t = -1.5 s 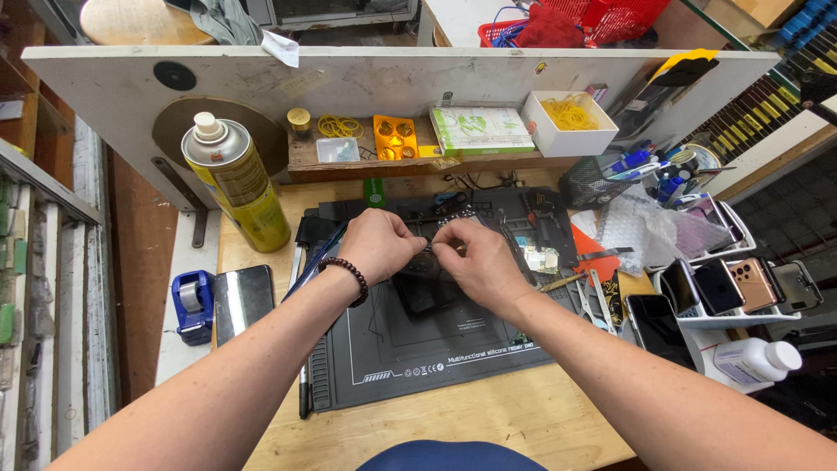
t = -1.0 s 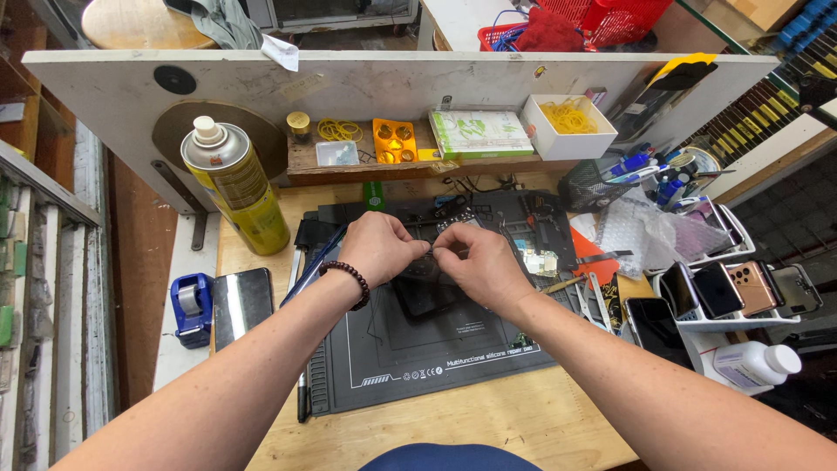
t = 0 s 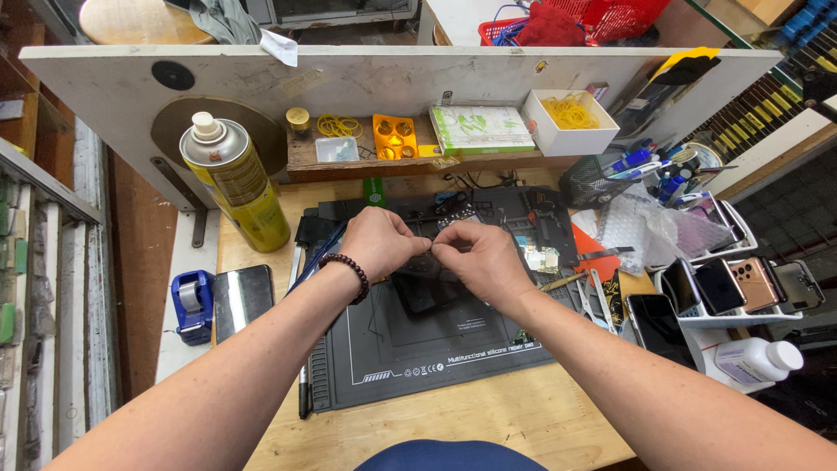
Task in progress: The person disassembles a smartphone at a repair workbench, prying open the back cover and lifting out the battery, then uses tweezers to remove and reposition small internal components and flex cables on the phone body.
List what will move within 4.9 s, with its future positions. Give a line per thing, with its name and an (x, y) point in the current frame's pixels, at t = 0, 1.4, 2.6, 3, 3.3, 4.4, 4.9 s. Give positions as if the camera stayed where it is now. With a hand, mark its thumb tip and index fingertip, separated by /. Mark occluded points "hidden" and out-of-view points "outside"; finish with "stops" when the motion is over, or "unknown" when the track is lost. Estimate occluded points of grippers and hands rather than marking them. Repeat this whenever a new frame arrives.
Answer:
phone frame with orange flex cable: (424, 264) (419, 268) (425, 265) (427, 267) (425, 264) (424, 267) (433, 244)
left hand: (427, 246)/(407, 250) (423, 248)/(404, 247) (427, 246)/(406, 238) (427, 249)/(408, 243) (429, 242)/(410, 236) (423, 242)/(403, 243) (406, 222)/(410, 222)
right hand: (436, 249)/(438, 248) (435, 249)/(432, 250) (439, 238)/(437, 240) (434, 248)/(438, 248) (445, 242)/(440, 243) (435, 246)/(434, 243) (478, 182)/(452, 185)

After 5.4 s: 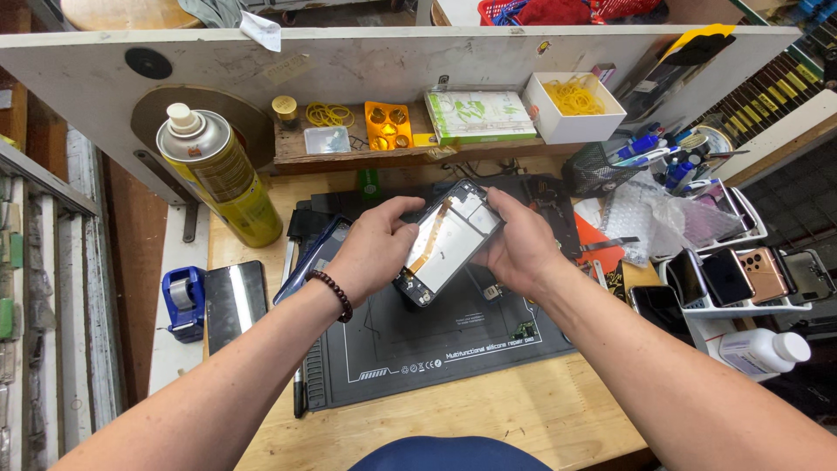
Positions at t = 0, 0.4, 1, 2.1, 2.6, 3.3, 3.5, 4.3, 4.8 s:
phone frame with orange flex cable: (447, 243) (447, 241) (423, 256) (421, 254) (425, 257) (426, 258) (429, 257) (427, 262) (436, 253)
left hand: (415, 227)/(423, 204) (413, 222)/(427, 211) (401, 219)/(411, 220) (405, 227)/(414, 226) (422, 218)/(416, 216) (417, 217)/(417, 214) (416, 216)/(416, 214) (422, 242)/(416, 231) (417, 245)/(412, 234)
right hand: (494, 192)/(468, 193) (492, 193)/(466, 194) (437, 227)/(433, 220) (448, 205)/(448, 212) (429, 210)/(429, 213) (429, 202)/(430, 218) (425, 203)/(429, 220) (441, 227)/(445, 228) (458, 209)/(456, 215)

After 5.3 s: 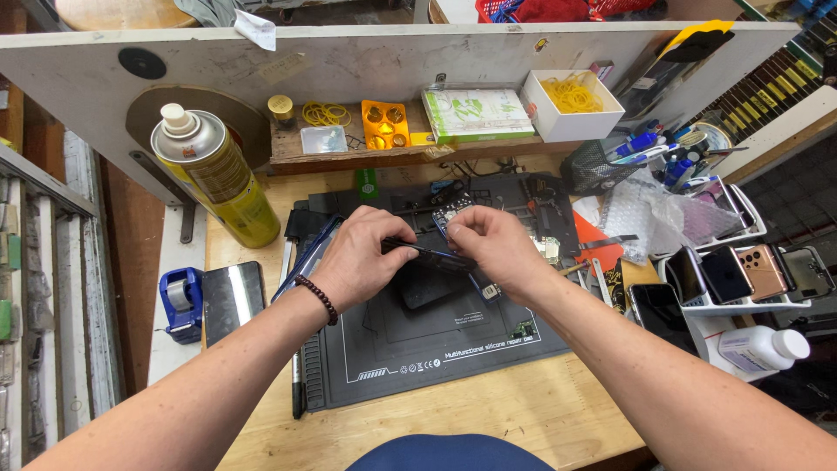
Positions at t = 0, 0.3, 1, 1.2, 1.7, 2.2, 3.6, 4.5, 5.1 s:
left hand: (411, 253)/(406, 241) (411, 254)/(407, 242) (417, 246)/(411, 236) (421, 238)/(410, 239) stops
right hand: (449, 228)/(447, 233) (438, 241)/(440, 240) (435, 242)/(442, 238) (433, 244)/(440, 239) (441, 247)/(438, 236) (433, 233)/(434, 227) (436, 253)/(434, 243) stops

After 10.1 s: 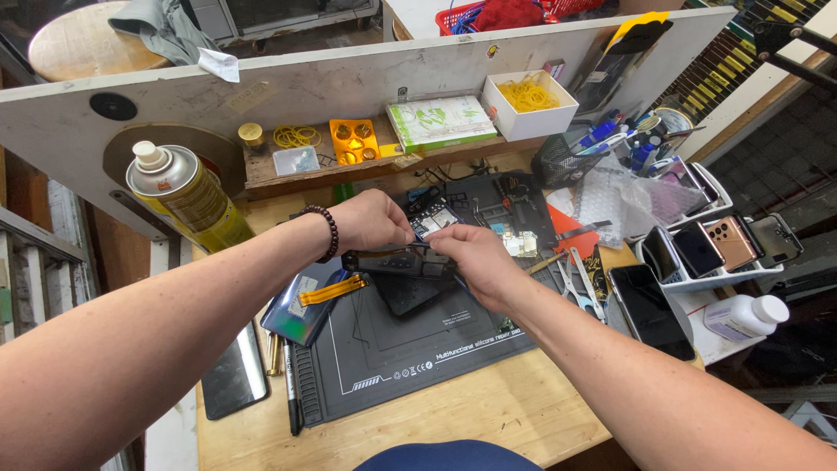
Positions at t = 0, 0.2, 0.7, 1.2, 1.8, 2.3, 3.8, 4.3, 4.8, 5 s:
phone frame with orange flex cable: (399, 262) (399, 262) (411, 271) (357, 273) (398, 263) (402, 267) (406, 259) (355, 265) (334, 281) (343, 280)
left hand: (410, 241)/(408, 242) (408, 243)/(407, 242) (400, 252)/(410, 239) (331, 265)/(337, 247) (364, 244)/(369, 246) (372, 251)/(374, 252) (384, 245)/(393, 242) (340, 259)/(348, 250) (317, 276)/(327, 268) (325, 273)/(334, 266)
right hand: (434, 244)/(425, 241) (433, 246)/(424, 243) (442, 222)/(444, 209) (418, 227)/(409, 226) (419, 240)/(408, 219) (421, 243)/(408, 224) (431, 240)/(420, 224) (513, 239)/(515, 229) (500, 233)/(500, 225) (506, 239)/(505, 230)

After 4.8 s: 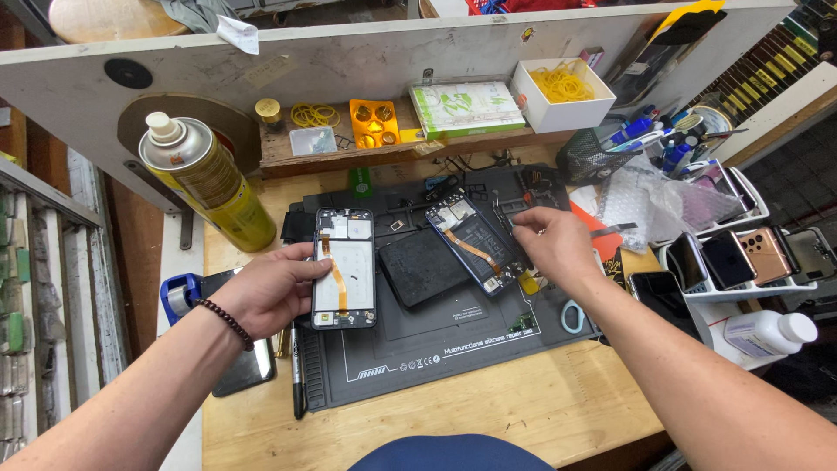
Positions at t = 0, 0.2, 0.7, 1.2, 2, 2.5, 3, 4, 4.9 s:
phone frame with orange flex cable: (344, 267) (353, 266) (411, 248) (416, 233) (421, 230) (423, 234) (425, 224) (422, 239) (428, 230)
small thin dark phone part: (511, 225) (516, 231) (428, 249) (435, 244) (438, 240) (445, 234) (434, 235) (426, 239) (427, 227)
left hand: (327, 261)/(337, 253) (335, 258)/(344, 252) (398, 251)/(404, 233) (411, 245)/(410, 222) (420, 239)/(416, 216) (421, 242)/(404, 209) (427, 241)/(429, 233) (420, 241)/(423, 244) (425, 243)/(402, 207)
right hand: (516, 229)/(517, 220) (522, 235)/(522, 226) (436, 253)/(435, 242) (444, 247)/(441, 239) (445, 242)/(448, 238) (451, 235)/(454, 236) (438, 239)/(443, 245) (434, 244)/(436, 243) (437, 226)/(436, 223)

